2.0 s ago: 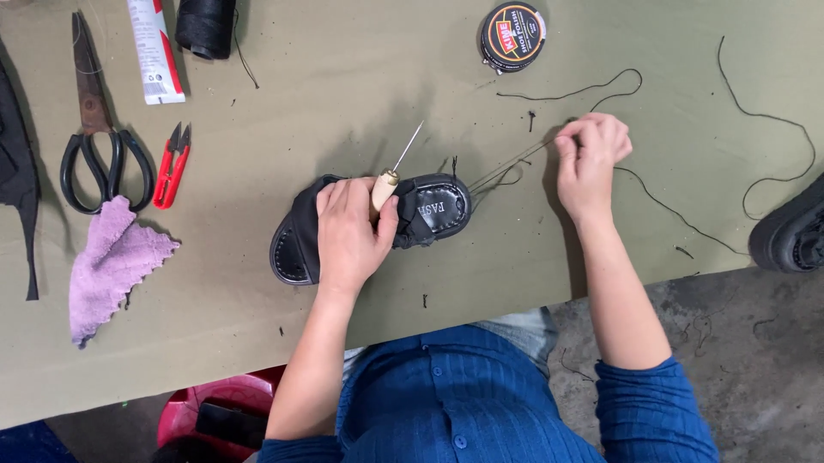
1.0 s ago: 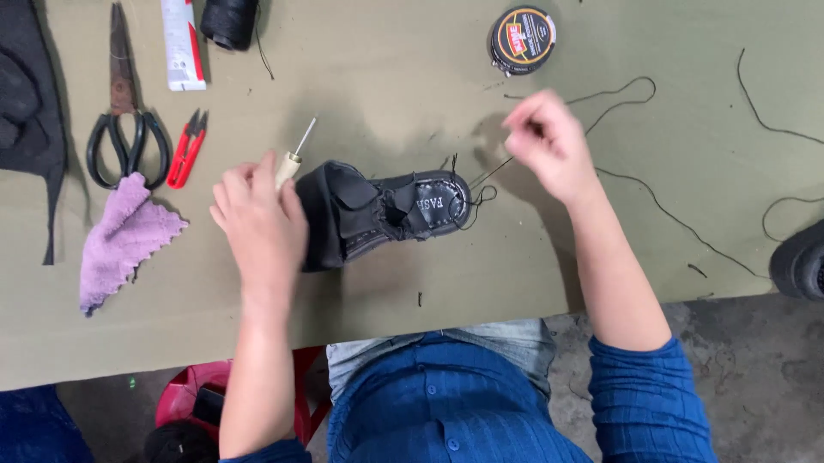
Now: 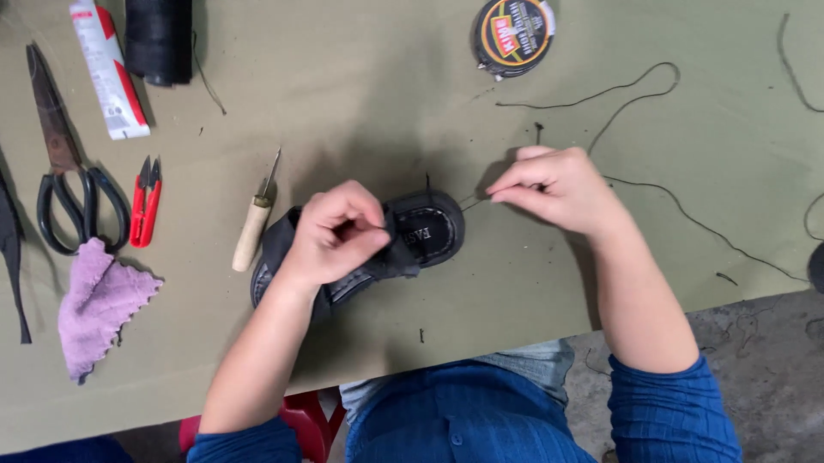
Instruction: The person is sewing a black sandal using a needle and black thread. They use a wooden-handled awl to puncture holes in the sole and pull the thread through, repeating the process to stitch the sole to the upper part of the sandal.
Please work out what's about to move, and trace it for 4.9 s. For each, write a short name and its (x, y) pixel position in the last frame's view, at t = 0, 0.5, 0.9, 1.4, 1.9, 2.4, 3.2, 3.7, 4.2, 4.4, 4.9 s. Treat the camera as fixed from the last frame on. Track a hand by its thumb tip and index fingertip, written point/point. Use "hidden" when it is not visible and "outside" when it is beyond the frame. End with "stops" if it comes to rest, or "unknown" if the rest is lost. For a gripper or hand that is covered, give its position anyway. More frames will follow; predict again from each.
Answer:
black sandal: (358, 253) (349, 248) (354, 250) (354, 250) (350, 253) (348, 255) (344, 256) (342, 260) (336, 264) (339, 267) (342, 268)
long black thread: (590, 152) (589, 135) (630, 103) (604, 104) (594, 113) (574, 131) (667, 90) (603, 136) (582, 159) (587, 159) (588, 158)
left hand: (389, 239)/(378, 225) (411, 229)/(418, 238) (407, 221)/(431, 234) (417, 224)/(439, 212) (392, 234)/(406, 244) (411, 237)/(425, 235) (386, 225)/(392, 239) (404, 225)/(410, 235) (397, 219)/(410, 225) (391, 216)/(420, 201) (386, 221)/(419, 162)
right hand: (490, 196)/(491, 200) (593, 127)/(598, 128) (642, 89)/(652, 103) (469, 204)/(454, 173) (460, 209)/(460, 216) (570, 138)/(572, 137) (685, 72)/(687, 83) (489, 191)/(506, 200) (438, 219)/(436, 212) (436, 218)/(434, 211) (446, 228)/(441, 223)

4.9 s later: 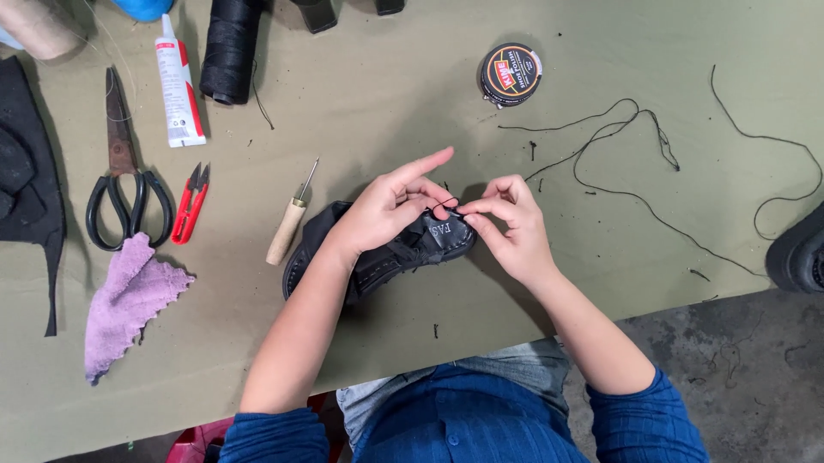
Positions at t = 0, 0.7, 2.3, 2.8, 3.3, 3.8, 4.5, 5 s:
long black thread: (582, 148) (583, 147) (608, 142) (388, 178) (609, 142) (632, 130) (637, 128) (636, 125)
left hand: (419, 207)/(450, 154) (425, 206)/(446, 149) (431, 213)/(459, 177) (446, 239)/(460, 221) (446, 224)/(466, 224) (442, 219)/(455, 225) (443, 217)/(452, 226) (437, 213)/(453, 204)
right hand: (468, 214)/(464, 210) (470, 226)/(470, 228) unknown

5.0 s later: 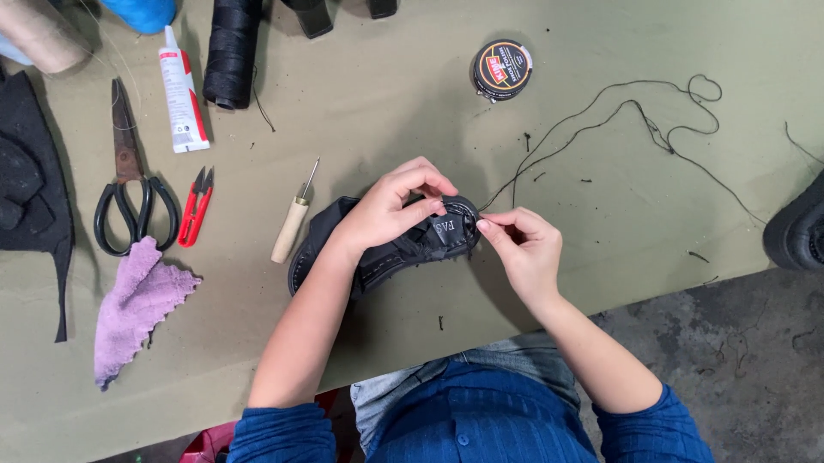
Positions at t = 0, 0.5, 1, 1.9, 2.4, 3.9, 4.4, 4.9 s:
long black thread: (624, 104) (627, 105) (628, 102) (629, 102) (636, 103) (642, 94) (636, 92) (621, 100)
left hand: (438, 202)/(452, 192) (433, 198)/(449, 191) (436, 200)/(449, 188) (440, 206)/(457, 204) (436, 226)/(437, 198) (453, 236)/(461, 207) (454, 236)/(463, 207) (481, 248)/(461, 203)
right hand: (477, 223)/(481, 221) (473, 229)/(480, 223) (475, 219)/(481, 216) (465, 224)/(470, 222) (469, 224)/(473, 224) (510, 248)/(517, 243) (519, 261)/(531, 277) (495, 226)/(511, 229)

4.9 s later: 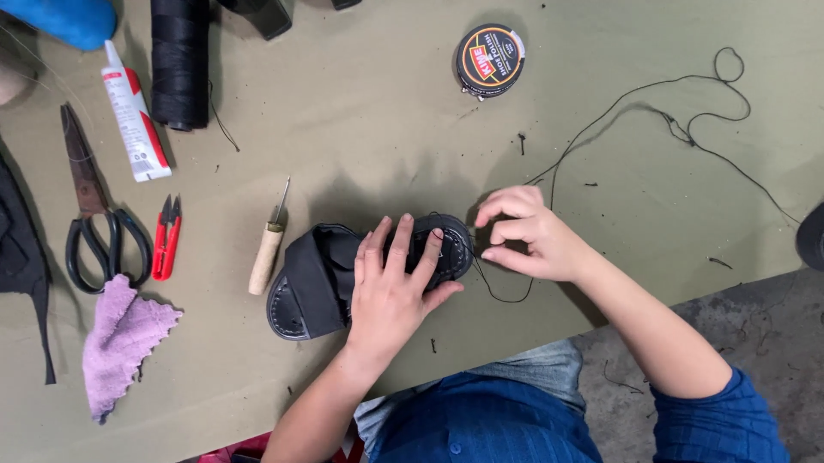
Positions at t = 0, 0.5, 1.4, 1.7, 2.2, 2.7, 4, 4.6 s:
long black thread: (624, 103) (622, 120) (577, 147) (568, 153) (565, 158) (582, 129) (576, 158) (585, 163)
left hand: (464, 279)/(438, 232) (464, 279)/(441, 231) (469, 287)/(425, 217) (467, 290)/(413, 212) (462, 288)/(415, 211) (458, 280)/(416, 210) (462, 287)/(422, 218) (457, 255)/(454, 241)
right hand: (480, 252)/(499, 252) (492, 233)/(504, 248) (503, 227)/(510, 219) (503, 194)/(499, 219) (518, 169)/(531, 193) (554, 140)/(560, 169) (644, 148)/(630, 170) (506, 231)/(487, 218)

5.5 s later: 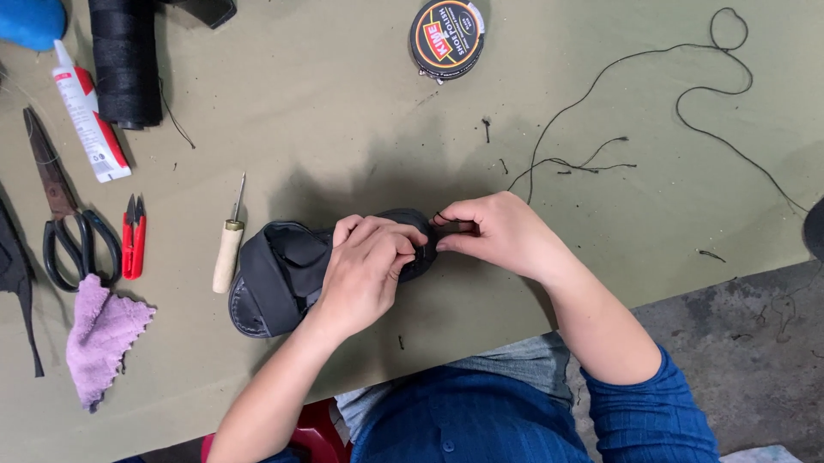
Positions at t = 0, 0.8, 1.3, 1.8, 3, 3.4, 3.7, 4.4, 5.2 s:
black sandal: (332, 270) (330, 269) (325, 265) (322, 266) (318, 268) stops
right hand: (441, 242)/(437, 231) (438, 199)/(432, 201) (438, 224)/(435, 226) (442, 211)/(436, 210) (441, 235)/(435, 230) (445, 230)/(435, 228) (469, 202)/(458, 196) (432, 224)/(434, 230) (439, 232)/(438, 226)

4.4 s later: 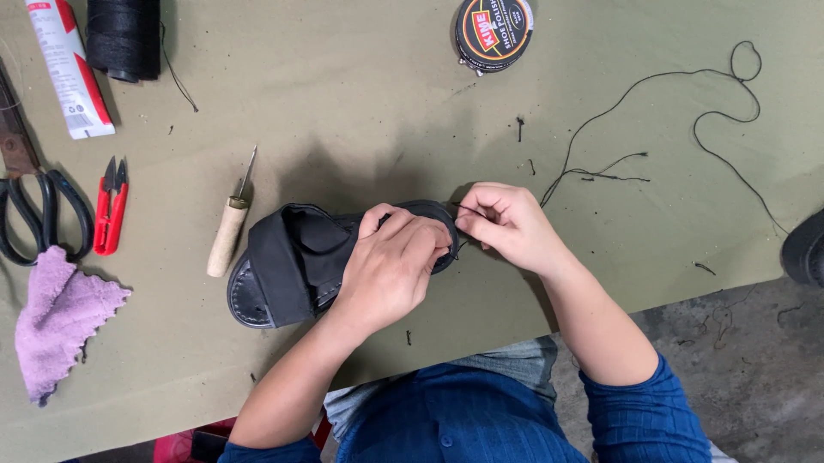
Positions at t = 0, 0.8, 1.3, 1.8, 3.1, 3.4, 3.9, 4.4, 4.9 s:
right hand: (461, 220)/(463, 227) (466, 229)/(465, 222) (461, 217)/(457, 216) (475, 197)/(464, 204) (462, 205)/(463, 213) (476, 189)/(469, 195) (464, 218)/(462, 211) (469, 212)/(461, 209) (469, 216)/(460, 205)

